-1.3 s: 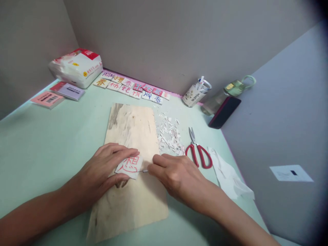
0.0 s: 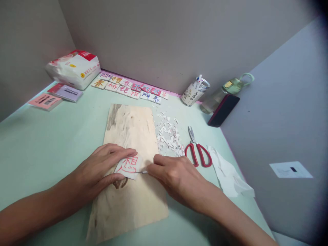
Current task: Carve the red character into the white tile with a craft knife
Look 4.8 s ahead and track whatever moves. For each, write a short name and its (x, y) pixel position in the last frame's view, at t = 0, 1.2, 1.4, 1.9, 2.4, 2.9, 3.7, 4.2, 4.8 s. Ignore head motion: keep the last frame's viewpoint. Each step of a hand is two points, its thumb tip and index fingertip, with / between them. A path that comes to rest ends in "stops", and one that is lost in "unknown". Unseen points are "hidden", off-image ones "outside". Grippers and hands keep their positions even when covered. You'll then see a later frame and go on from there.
right hand: (157, 170)/(155, 178) (153, 170)/(150, 176) (152, 171)/(149, 177) (152, 169)/(151, 175) (152, 171)/(150, 176) (151, 175)/(153, 182) (150, 177)/(152, 185) (149, 187)/(147, 186) (162, 178)/(151, 180)

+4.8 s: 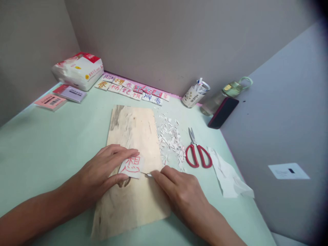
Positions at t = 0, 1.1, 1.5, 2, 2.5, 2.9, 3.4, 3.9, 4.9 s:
white tile with red character: (131, 165) (130, 171) (129, 173) (129, 173) (129, 173) (129, 173) (129, 173) (129, 173) (132, 174)
silver craft knife: (151, 176) (149, 178) (149, 178) (147, 181) (146, 184) (149, 180) (147, 182) (145, 183) (161, 178)
left hand: (127, 170)/(137, 153) (130, 184)/(138, 160) (129, 184)/(137, 161) (129, 184)/(136, 161) (129, 184)/(137, 161) (129, 184)/(137, 161) (128, 184)/(136, 160) (129, 184)/(137, 161) (122, 179)/(140, 164)
right hand: (164, 177)/(153, 179) (165, 187)/(150, 185) (161, 187)/(149, 187) (159, 188)/(149, 192) (158, 188)/(146, 191) (158, 185)/(148, 188) (158, 188)/(148, 193) (159, 191)/(147, 193) (156, 186)/(151, 181)

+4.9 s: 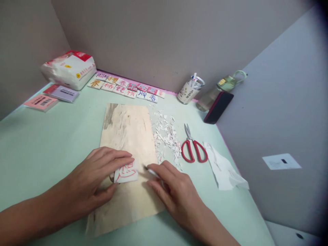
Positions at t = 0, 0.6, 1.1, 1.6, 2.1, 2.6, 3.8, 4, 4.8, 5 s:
white tile with red character: (127, 172) (129, 170) (129, 168) (130, 170) (131, 173) (130, 173) (130, 169) (130, 170) (131, 164) (130, 164)
silver craft knife: (155, 174) (154, 172) (154, 171) (146, 177) (144, 181) (146, 180) (151, 181) (149, 180) (158, 177) (157, 176)
left hand: (117, 177)/(134, 161) (125, 178)/(131, 156) (120, 179)/(125, 179) (118, 175)/(129, 179) (117, 179)/(130, 183) (118, 176)/(123, 187) (117, 187)/(129, 183) (120, 183)/(127, 186) (114, 176)/(118, 184) (117, 176)/(126, 180)
right hand: (150, 181)/(145, 177) (133, 187)/(141, 187) (128, 181)/(139, 189) (126, 186)/(136, 192) (127, 186)/(135, 197) (120, 189)/(133, 197) (128, 187)/(133, 196) (125, 190)/(131, 199) (135, 177)/(137, 184) (132, 180)/(136, 185)

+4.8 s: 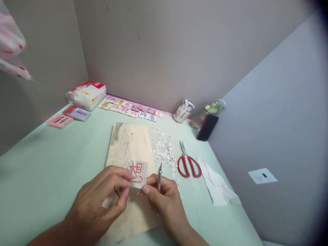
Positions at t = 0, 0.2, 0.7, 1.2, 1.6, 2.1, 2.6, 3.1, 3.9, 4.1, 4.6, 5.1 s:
white tile with red character: (137, 174) (137, 175) (137, 178) (134, 179) (132, 179) (137, 174) (137, 176) (135, 178) (136, 176) (138, 178) (133, 181) (133, 183)
silver craft knife: (159, 186) (158, 185) (151, 193) (154, 187) (155, 187) (159, 184) (155, 190) stops
left hand: (124, 184)/(127, 191) (127, 184)/(133, 188) (126, 185)/(135, 189) (126, 186)/(130, 195) (125, 186)/(130, 195) (124, 187)/(131, 192) (124, 183)/(132, 188) (124, 184)/(128, 192) (123, 183)/(131, 184) (125, 187)/(133, 186) (124, 189)/(131, 192) (124, 189)/(128, 195)
right hand: (141, 184)/(141, 193) (138, 187)/(141, 194) (135, 193)/(135, 205) (132, 194)/(135, 202) (135, 193)/(137, 198) (142, 186)/(143, 194) (137, 192)/(136, 199) (133, 194)/(134, 202) (137, 193)/(137, 200) (136, 193)/(135, 200) (133, 195)/(132, 202) (136, 194)/(135, 201)

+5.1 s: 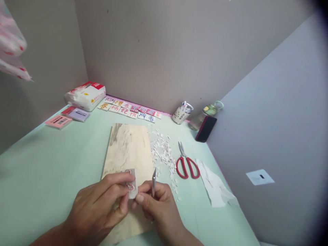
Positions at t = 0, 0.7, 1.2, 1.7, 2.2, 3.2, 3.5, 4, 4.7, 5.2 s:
white tile with red character: (132, 184) (134, 176) (133, 182) stops
silver craft knife: (153, 189) (159, 184) (159, 177) (146, 185) (145, 186) (142, 188) (142, 192) (144, 191) (146, 188) (144, 190)
left hand: (123, 190)/(126, 196) (106, 178)/(106, 190) (126, 182)/(134, 170) (125, 187)/(132, 169) (126, 187)/(133, 170) (127, 186)/(133, 170) (127, 187)/(133, 171) (129, 189)/(133, 172) stops
right hand: (134, 194)/(133, 202) (145, 183)/(143, 187) (157, 175)/(150, 186) (153, 183)/(146, 188) (151, 185)/(148, 191) (150, 195)/(149, 199) (156, 197)/(149, 205) (153, 192)/(146, 191) (157, 190)/(148, 188) (155, 194)/(146, 191)

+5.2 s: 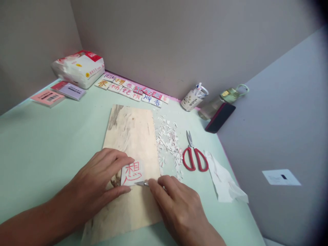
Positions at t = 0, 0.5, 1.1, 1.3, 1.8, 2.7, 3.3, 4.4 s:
silver craft knife: (147, 183) (143, 183) (144, 184) (144, 181) (145, 183) (144, 182) (143, 183) (146, 191)
right hand: (159, 190)/(149, 184) (157, 195)/(146, 184) (158, 193)/(147, 185) (158, 192)/(147, 184) (160, 184)/(151, 187) (155, 182)/(147, 184) (151, 184)/(151, 193) (153, 204)/(144, 194)

